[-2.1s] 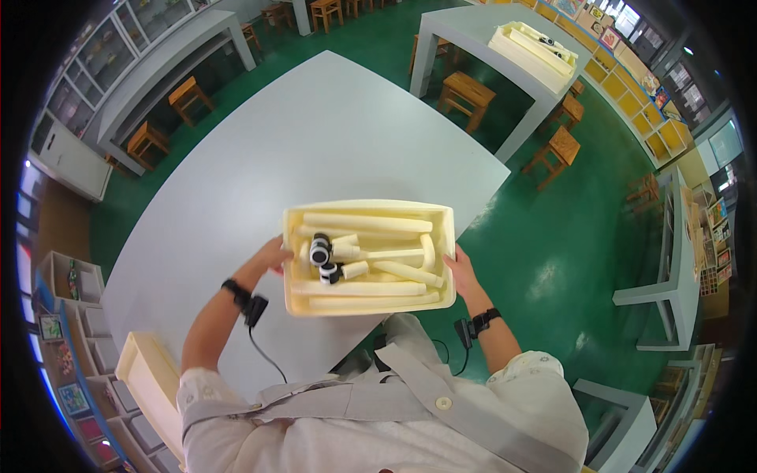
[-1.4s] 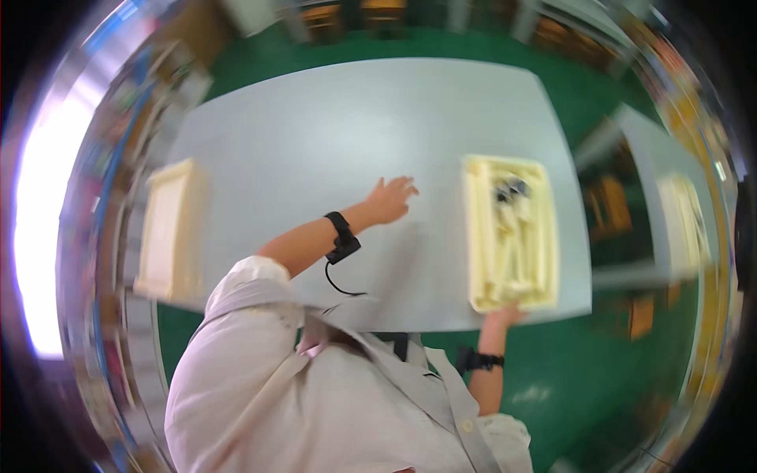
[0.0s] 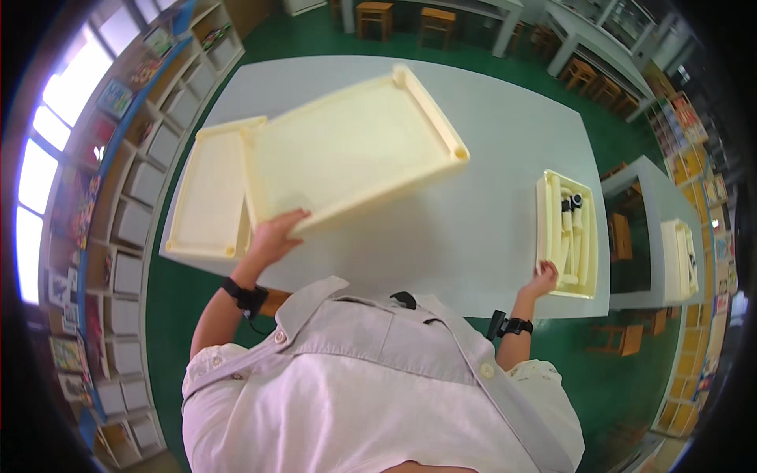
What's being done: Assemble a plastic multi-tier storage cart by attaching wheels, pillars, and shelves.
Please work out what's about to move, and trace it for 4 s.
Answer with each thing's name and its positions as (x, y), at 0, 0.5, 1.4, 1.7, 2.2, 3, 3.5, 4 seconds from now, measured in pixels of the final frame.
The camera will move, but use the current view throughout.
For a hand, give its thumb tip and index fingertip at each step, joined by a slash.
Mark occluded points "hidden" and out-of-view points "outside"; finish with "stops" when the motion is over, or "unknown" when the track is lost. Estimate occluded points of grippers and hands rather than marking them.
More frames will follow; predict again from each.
deep cream shelf tray: (352, 151) (445, 212) stops
cream U-shaped cart handle: (578, 249) (578, 249) (578, 232) (583, 228) (581, 232) (579, 200) (333, 189) (330, 177)
left hand: (298, 234)/(303, 204) (362, 267)/(377, 254) (365, 263)/(381, 244) (366, 262)/(381, 243) unknown
right hand: (549, 264)/(549, 258) (561, 295)/(557, 292) (565, 248)/(568, 251) (569, 249)/(574, 251) (575, 253)/(580, 257) (578, 222)/(567, 224) (370, 223)/(370, 221) (394, 249)/(396, 245)

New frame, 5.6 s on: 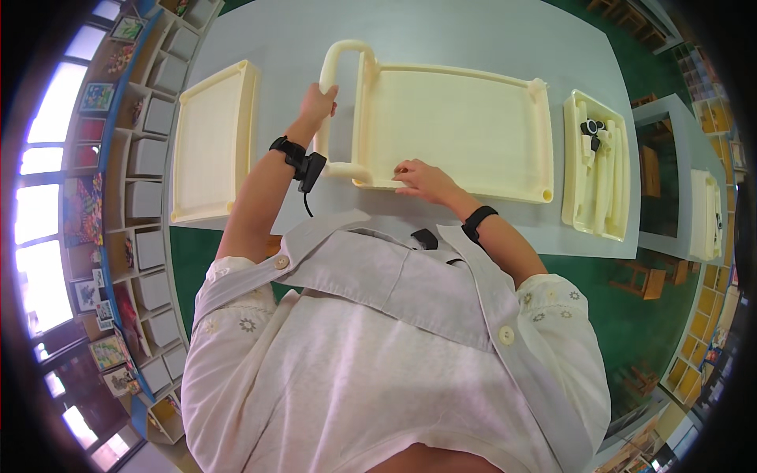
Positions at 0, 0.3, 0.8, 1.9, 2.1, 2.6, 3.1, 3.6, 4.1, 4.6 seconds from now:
deep cream shelf tray: (454, 131) (453, 130) (456, 131) (462, 121) (468, 84) (448, 32) stops
cream U-shaped cart handle: (330, 109) (331, 111) (331, 109) (337, 98) (346, 74) (344, 16) stops
shallow cream tray with ribbed underside: (213, 144) (213, 144) (213, 144) (213, 144) (213, 144) (213, 144) (213, 144) (210, 153) (210, 99) (491, 128)
left hand: (339, 83)/(328, 89) (337, 91)/(320, 92) (366, 103)/(351, 84) (361, 106)/(358, 82) (355, 143)/(360, 116) (358, 76)/(358, 64) (251, 163)/(227, 148) (236, 190)/(219, 172) (215, 210)/(198, 186) (367, 245)/(377, 210)
right hand: (399, 189)/(399, 179) (399, 189)/(398, 179) (400, 198)/(395, 185) (407, 183)/(400, 172) (433, 142)/(432, 131) (426, 106)/(426, 96) unknown

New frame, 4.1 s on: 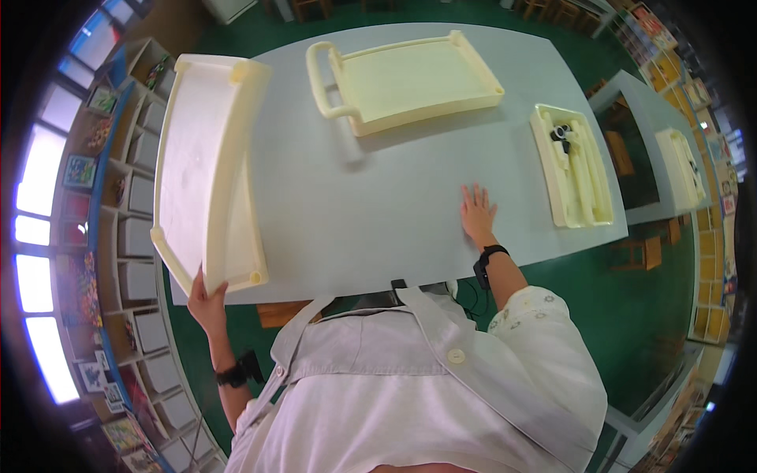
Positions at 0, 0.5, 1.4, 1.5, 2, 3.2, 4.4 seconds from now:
shallow cream tray with ribbed underside: (207, 171) (496, 173) (667, 273) (663, 259) (647, 181) (519, 25) (525, 75)
left hand: (226, 283)/(205, 261) (388, 294)/(393, 258) (625, 273)/(637, 272) (628, 263)/(638, 263) (631, 211)/(635, 205) (552, 65)/(544, 57) (534, 67)/(532, 68)
right hand: (466, 205)/(468, 185) (509, 270)/(506, 262) (657, 330)/(652, 327) (653, 318)/(648, 316) (641, 216)/(642, 217) (494, 15)/(494, 15) (455, 84)/(449, 90)

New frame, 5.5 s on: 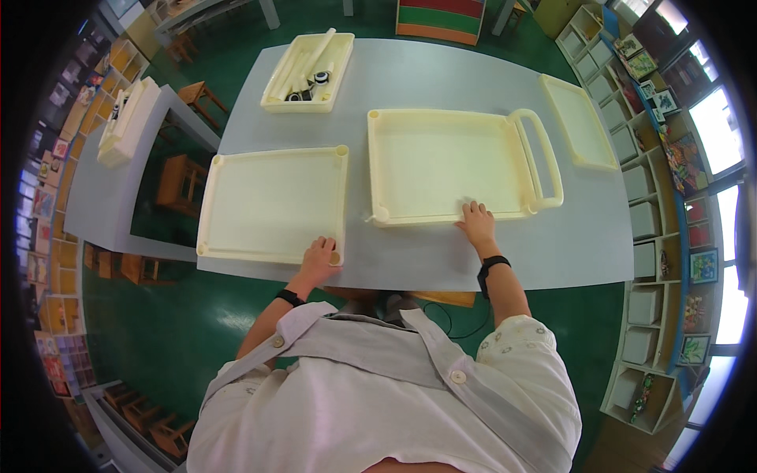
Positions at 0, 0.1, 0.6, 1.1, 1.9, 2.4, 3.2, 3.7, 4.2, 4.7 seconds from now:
deep cream shelf tray: (450, 166) (452, 166) (517, 194) (556, 216) stops
cream U-shaped cart handle: (543, 157) (546, 161) (599, 222) (623, 237) stops
shallow cream tray with ribbed underside: (276, 205) (277, 205) (280, 206) (351, 199) (356, 206) (371, 193) (370, 201) stops
left hand: (338, 264)/(333, 244) (341, 265)/(336, 244) (338, 261)/(340, 248) (409, 261)/(412, 244) (307, 269)/(311, 236) (300, 197)/(292, 190) (288, 225)/(274, 191) (293, 211)/(297, 202) (299, 91)/(306, 78) (299, 94)/(303, 82)
right hand: (459, 220)/(467, 207) (461, 223)/(468, 211) (512, 248)/(521, 240) (552, 268)/(562, 258) (431, 244)/(443, 237) (456, 199)/(460, 192) (460, 238)/(470, 203) (450, 234)/(459, 205) (448, 231)/(469, 216) (452, 237)/(472, 221)

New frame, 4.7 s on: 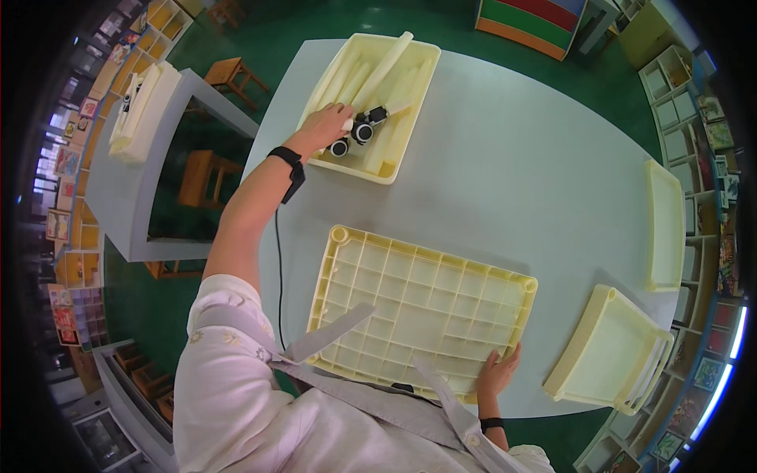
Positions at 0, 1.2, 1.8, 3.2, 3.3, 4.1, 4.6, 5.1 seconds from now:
caster wheel with cream stem: (338, 145) (339, 305) (288, 327) (307, 345) (307, 345) (308, 352) (310, 350) (305, 355)
caster wheel with cream stem: (360, 130) (430, 372) (501, 386) (494, 370) (493, 370) (502, 381) (499, 377) (497, 372)
left hand: (344, 129)/(351, 112) (347, 321)/(353, 316) (309, 330)/(290, 309) (300, 337)/(298, 331) stops
right hand: (495, 350)/(520, 340) (429, 353)/(420, 344) (499, 379)/(501, 367) (498, 371)/(501, 362) (499, 371)/(501, 362) (499, 373)/(504, 373) (500, 368)/(508, 369) (502, 365)/(507, 364)

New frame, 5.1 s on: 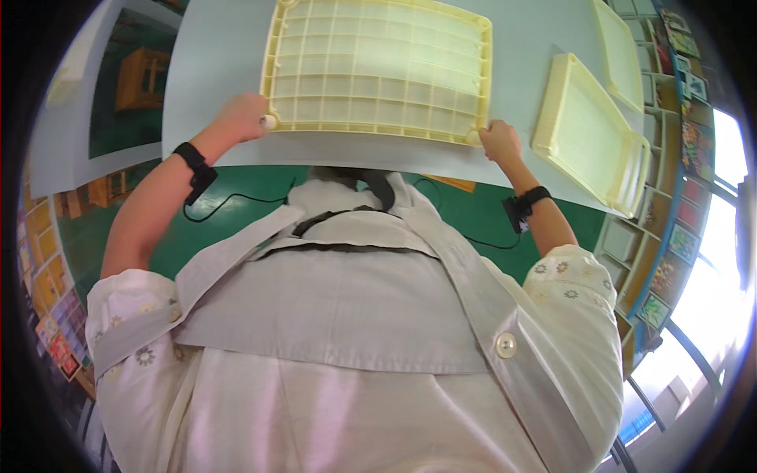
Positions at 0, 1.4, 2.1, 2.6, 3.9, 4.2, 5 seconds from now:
caster wheel with cream stem: (481, 137) hidden hidden hidden (490, 163) stops
caster wheel with cream stem: hidden outside outside (358, 23) (286, 2) stops
caster wheel with cream stem: hidden outside outside (380, 35) (537, 58) (518, 38) (506, 31)
left hand: (261, 124)/(258, 115) outside outside (360, 29)/(373, 7) (291, 4)/outside (288, 3)/outside (285, 4)/(273, 1)
right hand: (484, 130)/(489, 134) (395, 45)/(406, 19) (395, 60)/(405, 30) (383, 3)/(373, 10) (534, 49)/(535, 48) (515, 33)/(519, 31) (503, 25)/(503, 25)

